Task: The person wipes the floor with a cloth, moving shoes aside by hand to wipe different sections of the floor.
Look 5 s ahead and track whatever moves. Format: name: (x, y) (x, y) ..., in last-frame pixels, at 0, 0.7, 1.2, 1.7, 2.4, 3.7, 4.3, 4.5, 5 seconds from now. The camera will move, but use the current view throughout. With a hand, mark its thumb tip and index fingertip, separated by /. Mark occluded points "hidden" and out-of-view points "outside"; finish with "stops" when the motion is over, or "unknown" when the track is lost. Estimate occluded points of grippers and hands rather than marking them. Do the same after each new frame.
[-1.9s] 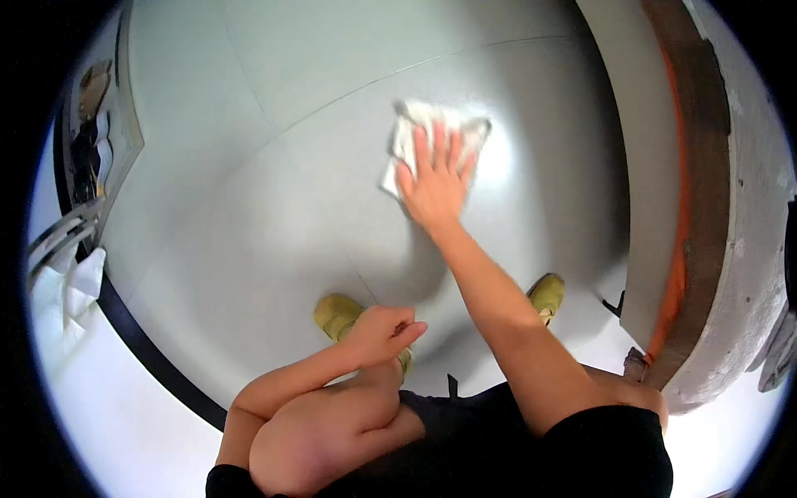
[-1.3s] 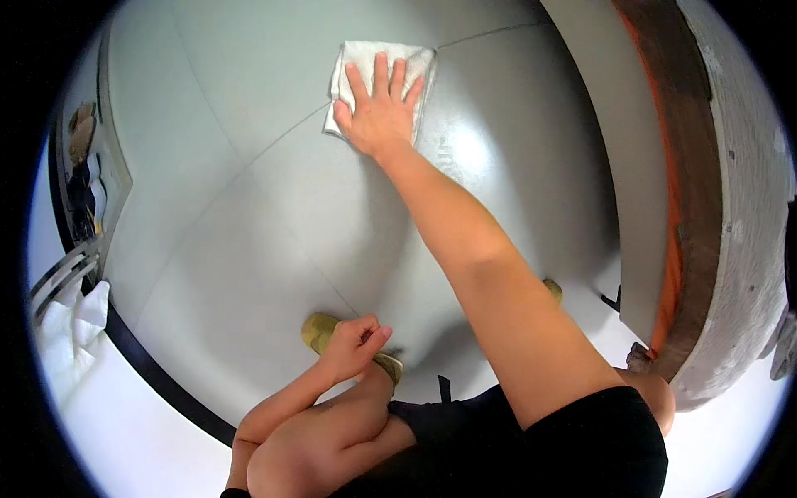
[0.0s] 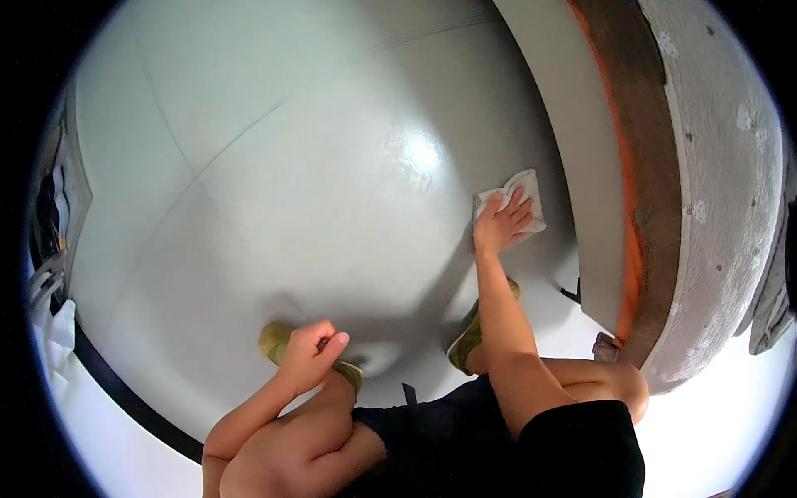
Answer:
white cleaning cloth: (512, 205) (488, 42) (562, 266) (480, 89) (507, 219) (488, 126) (482, 177) (521, 180) (503, 234)
left hand: (343, 338)/(329, 349) (340, 323)/(328, 336) (343, 326)/(329, 334) (348, 325)/(335, 335) (391, 323)/(373, 327) (396, 400)/(390, 407) (407, 407)/(399, 411) stops
right hand: (494, 192)/(521, 187) (483, 39)/(502, 33) (560, 244)/(572, 251) (443, 93)/(472, 73) (480, 219)/(505, 203) (469, 131)/(487, 109) (469, 193)/(477, 172) (509, 199)/(517, 190) (480, 243)/(498, 226)

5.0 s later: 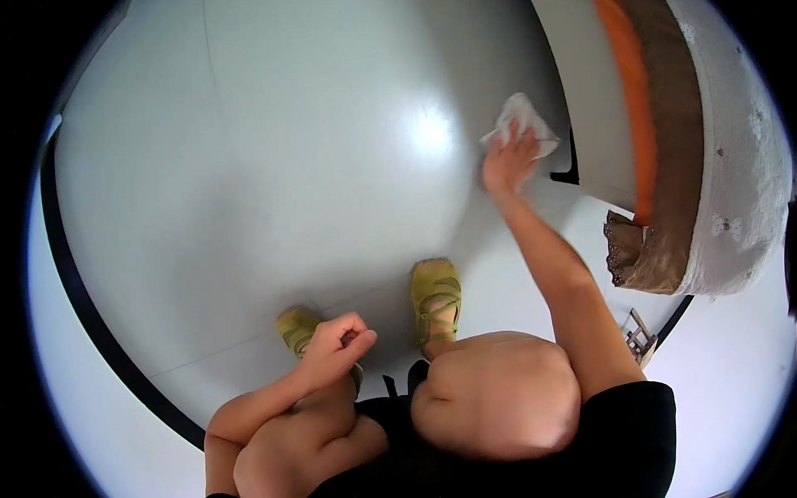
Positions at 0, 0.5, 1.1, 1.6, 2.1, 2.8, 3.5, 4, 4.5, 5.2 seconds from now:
white cleaning cloth: (521, 129) (518, 140) (518, 166) (515, 229) (541, 206) (519, 153) (446, 118) (336, 184) (461, 167) (371, 239)
left hand: (372, 336)/(361, 343) (354, 339)/(346, 347) (357, 338)/(348, 347) (353, 332)/(344, 341) (353, 333)/(344, 341) (348, 331)/(340, 340) (350, 333)/(340, 340) (345, 331)/(337, 338) (341, 336)/(334, 342) (322, 338)/(317, 346)
right hand: (493, 140)/(515, 122) (498, 148)/(520, 126) (497, 194)/(500, 166) (518, 231)/(519, 219) (526, 201)/(544, 187) (514, 153)/(536, 142) (439, 125)/(445, 96) (350, 218)/(323, 192) (446, 190)/(451, 159) (359, 263)/(356, 234)

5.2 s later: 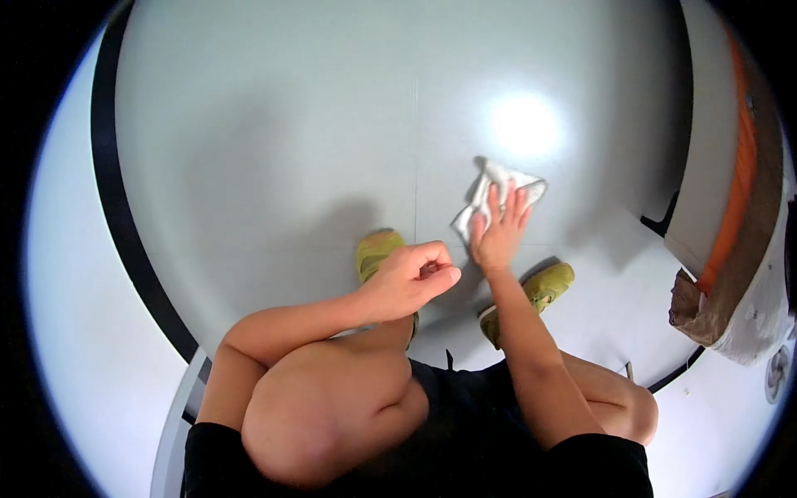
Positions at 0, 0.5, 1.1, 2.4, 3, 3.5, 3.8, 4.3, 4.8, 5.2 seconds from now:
white cleaning cloth: (499, 197) (437, 149) (498, 120) (494, 87) outside (301, 114) (306, 151) (342, 91) (355, 222) (342, 272)
left hand: (457, 275)/(440, 282) (455, 324)/(441, 317) (443, 300)/(426, 297) (454, 290)/(439, 287) (440, 274)/(427, 274) (463, 277)/(445, 279) (465, 317)/(447, 316) (392, 420)/(381, 417) (334, 398)/(331, 392) (320, 390)/(318, 383)
right hand: (473, 214)/(489, 184) (431, 184)/(418, 152) (474, 144)/(488, 108) (462, 111)/(479, 71) outside (318, 151)/(290, 134) (332, 184)/(298, 164) (340, 114)/(311, 97) (359, 254)/(345, 230) (351, 300)/(326, 280)

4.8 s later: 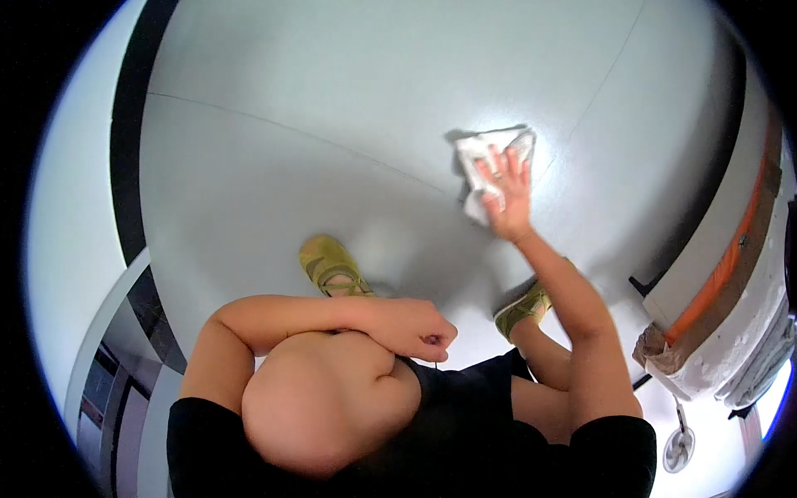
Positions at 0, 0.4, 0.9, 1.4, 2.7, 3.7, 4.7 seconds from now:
white cleaning cloth: (496, 166) (434, 208) (533, 51) (339, 108) outside (184, 62) (160, 201)
left hand: (444, 356)/(429, 347) (416, 344)/(402, 335) (411, 327)/(397, 318) (364, 263)/(349, 270) (352, 254)/(341, 268) (348, 259)/(336, 269) (350, 263)/(339, 272)
right hand: (481, 197)/(476, 167) (423, 243)/(414, 210) (504, 59)/(527, 34) (350, 147)/(331, 108) outside (199, 89)/(183, 67) (183, 213)/(161, 207)

